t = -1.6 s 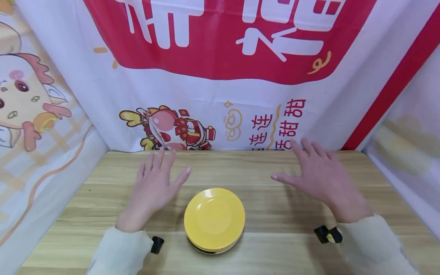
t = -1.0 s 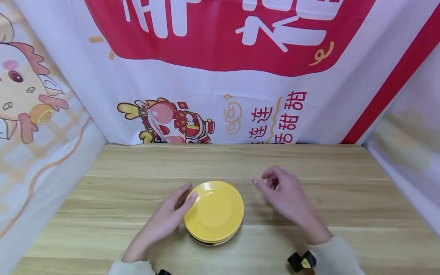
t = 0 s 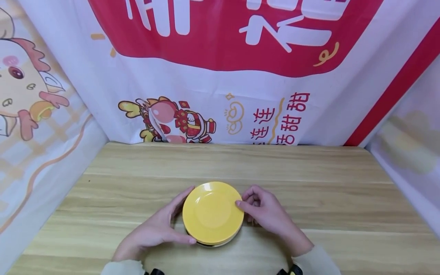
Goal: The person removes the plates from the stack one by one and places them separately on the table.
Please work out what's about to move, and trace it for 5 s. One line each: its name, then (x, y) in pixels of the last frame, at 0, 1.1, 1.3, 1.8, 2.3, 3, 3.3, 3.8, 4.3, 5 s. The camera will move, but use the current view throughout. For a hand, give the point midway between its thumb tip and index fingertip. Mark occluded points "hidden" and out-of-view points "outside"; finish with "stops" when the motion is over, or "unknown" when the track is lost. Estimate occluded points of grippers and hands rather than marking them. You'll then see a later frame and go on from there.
yellow plate: (213, 212) (214, 212) (214, 212) (214, 212) (214, 211) (218, 209) (219, 208) (221, 208) (230, 201) (242, 185)
right hand: (235, 201) (236, 200) (235, 202) (233, 202) (233, 201) (237, 197) (238, 197) (239, 195) (247, 187) (261, 179)

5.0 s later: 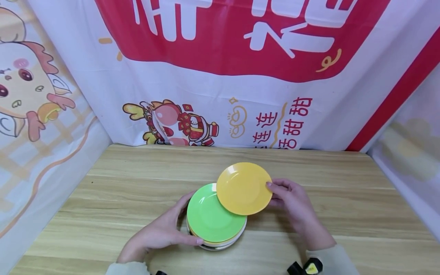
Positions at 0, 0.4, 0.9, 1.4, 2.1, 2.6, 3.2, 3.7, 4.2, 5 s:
yellow plate: (244, 188) (259, 178) (291, 166) (315, 167) (330, 168) (335, 170) stops
right hand: (263, 182) (277, 179) (306, 172) (329, 173) (349, 177) (353, 183) (348, 185) (355, 177) (295, 164) (232, 195)

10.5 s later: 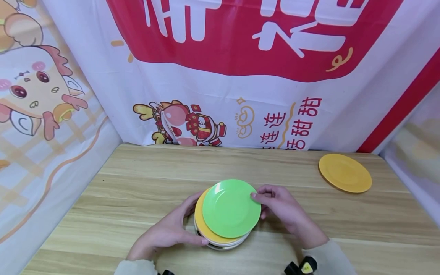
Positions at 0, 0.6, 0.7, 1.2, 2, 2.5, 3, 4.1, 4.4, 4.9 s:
green plate: (232, 208) (236, 200) (238, 197) (249, 182) (265, 172) (276, 170) (288, 170) stops
right hand: (248, 196) (253, 190) (255, 188) (266, 178) (282, 173) (291, 174) (299, 177) (305, 180) stops

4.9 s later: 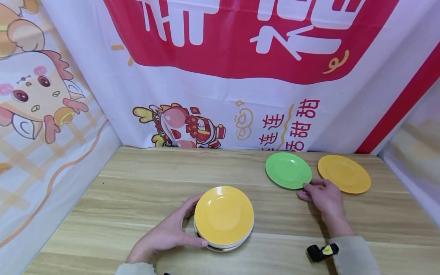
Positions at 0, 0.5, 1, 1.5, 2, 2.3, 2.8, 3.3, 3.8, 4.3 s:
yellow plate: (224, 215) (224, 215) (224, 215) (224, 215) (225, 215) (224, 214) (225, 214) (227, 214) (231, 213) (234, 210)
right hand: (305, 181) (291, 180) (260, 188) (249, 198) (247, 201) (246, 203) (245, 204) (246, 202) (249, 198) (251, 195)

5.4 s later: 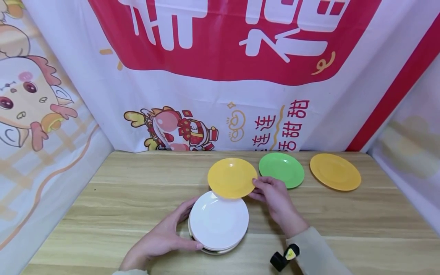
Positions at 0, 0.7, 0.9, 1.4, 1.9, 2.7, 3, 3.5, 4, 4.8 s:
right hand: (250, 180) (249, 178) (247, 179) (247, 180) (247, 181) (246, 181) (246, 181) (243, 184) (239, 202) (240, 207)

